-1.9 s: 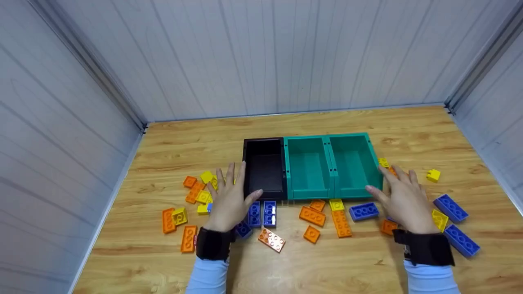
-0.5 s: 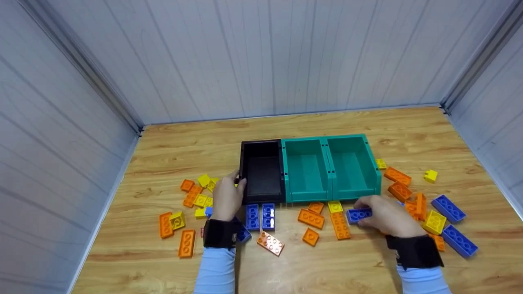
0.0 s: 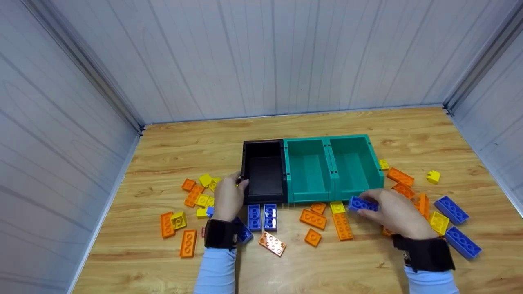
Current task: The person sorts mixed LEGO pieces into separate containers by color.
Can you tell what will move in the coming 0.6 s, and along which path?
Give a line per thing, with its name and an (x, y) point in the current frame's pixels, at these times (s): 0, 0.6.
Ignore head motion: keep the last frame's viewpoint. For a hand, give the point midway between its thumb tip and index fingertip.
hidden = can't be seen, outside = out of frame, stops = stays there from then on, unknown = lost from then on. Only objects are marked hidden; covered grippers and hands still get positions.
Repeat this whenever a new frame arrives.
blue 2x4 LEGO brick: (364, 204) (362, 162)
right hand: (356, 203) (355, 163)

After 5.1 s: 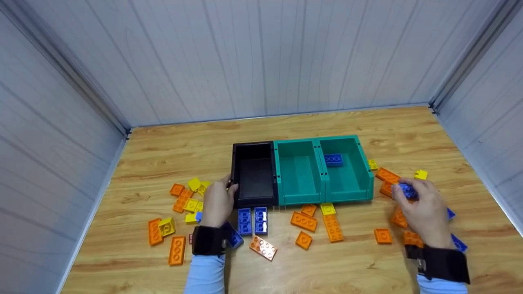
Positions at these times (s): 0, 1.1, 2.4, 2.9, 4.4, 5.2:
blue 2x4 LEGO brick: (407, 190) (343, 174) (336, 181) stops
blue 2x4 LEGO brick: (449, 213) (449, 213) hidden (435, 204) (399, 175) (350, 179)
right hand: (394, 182) (335, 175) (395, 172) (431, 201) (396, 172) (349, 179)

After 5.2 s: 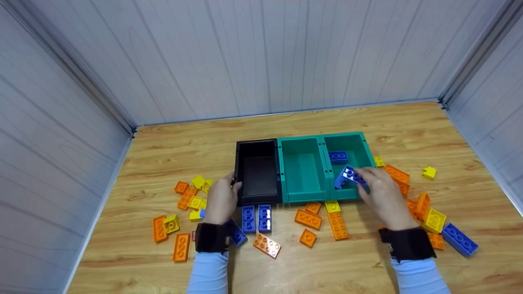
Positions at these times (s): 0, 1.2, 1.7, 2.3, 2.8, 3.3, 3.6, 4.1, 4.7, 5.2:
orange 2x4 LEGO plate: (422, 206) (422, 206) (422, 205) (422, 204) (420, 203) (413, 179) (383, 173) (325, 188) (295, 178) (291, 182)
right hand: (354, 176) (359, 174) (406, 173) (409, 198) (409, 198) (401, 174) (377, 167) (318, 183) (286, 175) (287, 171)

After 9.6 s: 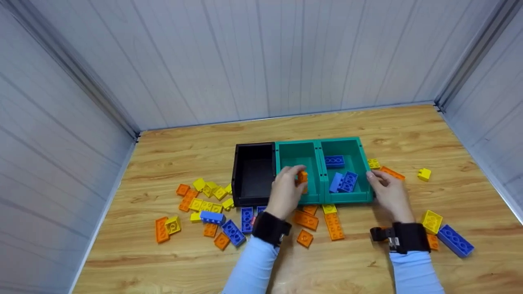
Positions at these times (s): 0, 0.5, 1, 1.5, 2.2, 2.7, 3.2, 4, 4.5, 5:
orange 2x4 LEGO plate: (306, 220) (306, 220) (306, 220) (310, 225) (310, 232) (302, 184) (301, 182) stops
left hand: (303, 173) (309, 178) (304, 212) (303, 224) (307, 228) (302, 179) (303, 171) (312, 200) (311, 215) (310, 219)

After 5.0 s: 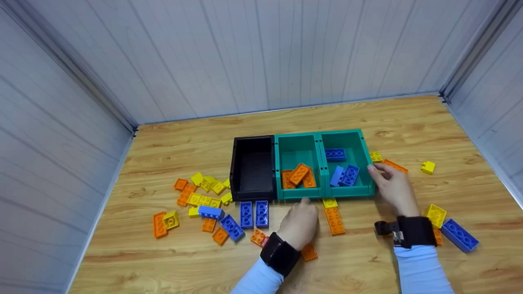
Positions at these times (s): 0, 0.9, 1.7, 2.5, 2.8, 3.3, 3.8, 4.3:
orange 2x2 LEGO plate: (310, 253) (310, 253) (310, 253) hidden hidden (302, 169) (313, 180) (311, 176)
left hand: (310, 213) (314, 176) (317, 203) (313, 246) (314, 234) (306, 186) (313, 181) (293, 177)

